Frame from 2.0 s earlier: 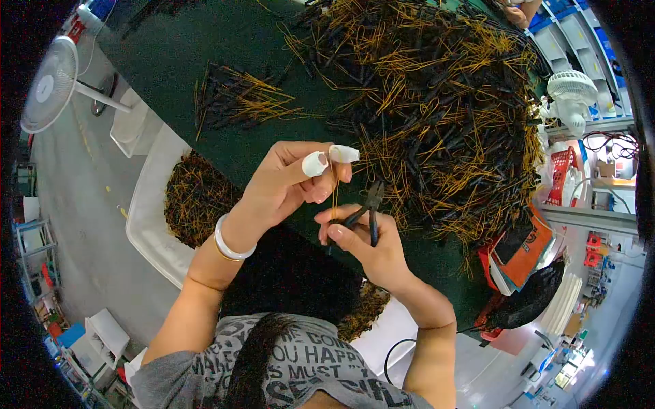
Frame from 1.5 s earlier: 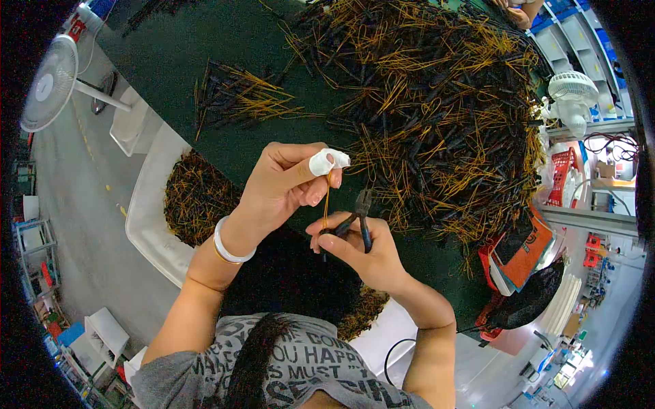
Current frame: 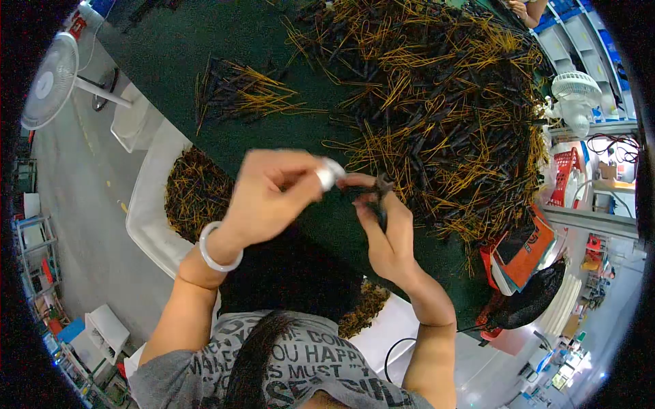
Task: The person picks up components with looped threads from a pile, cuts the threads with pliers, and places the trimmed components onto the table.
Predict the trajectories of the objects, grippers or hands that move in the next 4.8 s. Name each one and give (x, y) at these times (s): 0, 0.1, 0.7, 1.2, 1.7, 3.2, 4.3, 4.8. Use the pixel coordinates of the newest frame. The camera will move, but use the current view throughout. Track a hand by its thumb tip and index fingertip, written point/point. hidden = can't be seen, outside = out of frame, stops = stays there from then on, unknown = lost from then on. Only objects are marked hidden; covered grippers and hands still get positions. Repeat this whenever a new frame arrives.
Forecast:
dark-handled cutting pliers: (378, 194) (385, 191) (378, 192) (392, 184) (377, 195) (364, 207) (437, 174) (350, 218)
black component with yellow thread loop: hidden hidden hidden hidden (345, 178) (315, 243) hidden hidden
black component with yellow thread loop: hidden hidden hidden hidden hidden hidden (364, 149) (325, 203)
left hand: (320, 173)/(326, 171) (281, 131)/(285, 121) (304, 111)/(311, 98) (328, 110)/(356, 86) (326, 134)/(337, 115) (345, 209)/(354, 220) (331, 143)/(334, 137) (324, 141)/(339, 154)
right hand: (363, 206)/(352, 181) (369, 202)/(355, 180) (365, 204)/(351, 183) (376, 193)/(374, 164) (357, 200)/(353, 184) (357, 217)/(352, 181) (410, 186)/(403, 161) (323, 231)/(315, 220)

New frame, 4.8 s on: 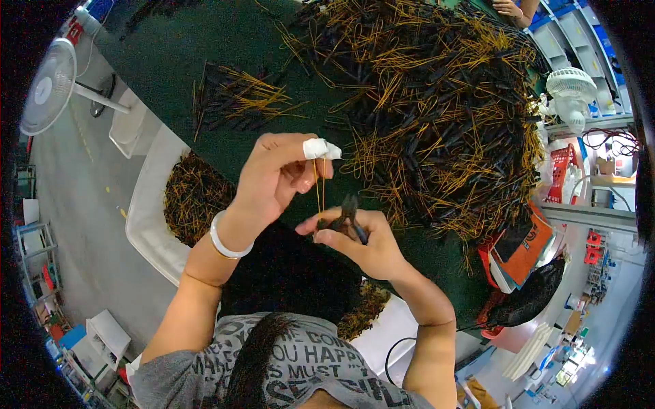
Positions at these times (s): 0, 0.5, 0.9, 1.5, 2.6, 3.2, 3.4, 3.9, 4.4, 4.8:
dark-handled cutting pliers: (347, 219) (354, 207) (354, 207) (361, 207) (442, 174) (430, 169) (409, 181) (361, 203) (358, 206) (377, 199)
black component with yellow thread loop: (321, 204) (324, 208) (323, 204) (314, 247) hidden hidden hidden hidden hidden hidden
black component with yellow thread loop: hidden hidden hidden hidden hidden (363, 150) (354, 145) (332, 198) (326, 205) (326, 247)
left hand: (319, 144)/(334, 156) (312, 149)/(333, 152) (317, 149)/(338, 156) (338, 206)/(349, 217) (341, 172)/(338, 165) (336, 150)/(337, 143) (327, 139)/(330, 130) (324, 142)/(342, 149) (319, 145)/(333, 156) (353, 200)/(364, 208)
right hand: (320, 233)/(313, 222) (320, 232)/(312, 215) (319, 231)/(313, 214) (353, 218)/(348, 177) (417, 187)/(409, 165) (406, 178)/(399, 154) (380, 183)/(391, 152) (324, 225)/(315, 213) (321, 232)/(309, 219) (355, 214)/(348, 186)

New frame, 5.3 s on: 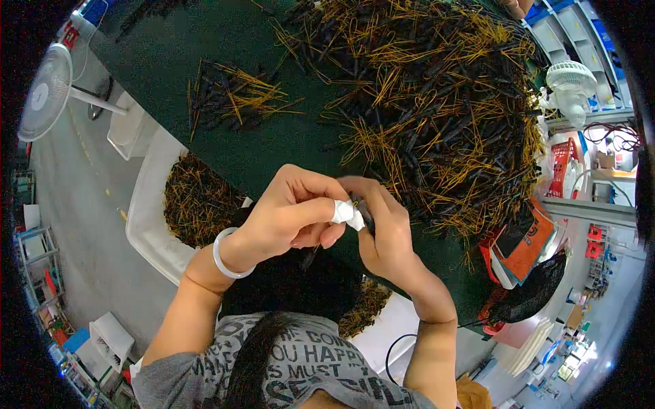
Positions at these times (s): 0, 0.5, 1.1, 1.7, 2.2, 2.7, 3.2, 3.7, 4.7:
dark-handled cutting pliers: (362, 208) (422, 178) (451, 175) (360, 204) (352, 208) (361, 205) (346, 217) (372, 211) (369, 193)
black component with yellow thread loop: hidden hidden hidden (314, 191) (325, 202) (331, 207) (320, 215) (318, 250) hidden
left hand: (340, 206)/(349, 219) (297, 138)/(305, 124) (359, 144)/(358, 136) (315, 134)/(329, 135) (310, 148)/(332, 147) (301, 151)/(340, 145) (309, 156)/(332, 160) (342, 211)/(354, 215) (324, 182)/(329, 183)
right hand: (357, 221)/(348, 187) (398, 189)/(385, 167) (420, 184)/(414, 159) (326, 218)/(321, 204) (319, 227)/(308, 212) (327, 235)/(308, 218) (314, 243)/(299, 231) (351, 223)/(341, 186) (357, 207)/(347, 184)

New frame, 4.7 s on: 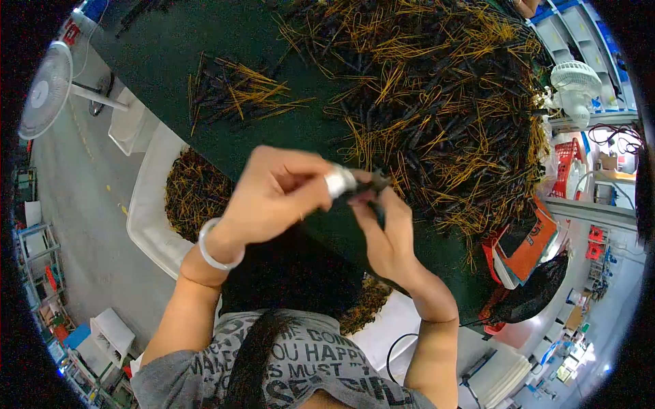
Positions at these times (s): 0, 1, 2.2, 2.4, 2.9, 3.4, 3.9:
dark-handled cutting pliers: (375, 190) (382, 238) (391, 182) (366, 203) (366, 201) (353, 208) (360, 202)
black component with yellow thread loop: hidden hidden (345, 156) (336, 191) (326, 199) (317, 203) (317, 241)
left hand: (329, 178)/(334, 179) (342, 206)/(339, 200) (337, 137)/(346, 130) (331, 147)/(344, 148) (315, 145)/(340, 150) (314, 148)/(333, 151) (341, 204)/(351, 210)
right hand: (362, 204)/(351, 180) (352, 221)/(350, 205) (364, 188)/(368, 157) (334, 212)/(333, 196) (328, 228)/(318, 213) (319, 232)/(309, 220) (352, 215)/(348, 170)

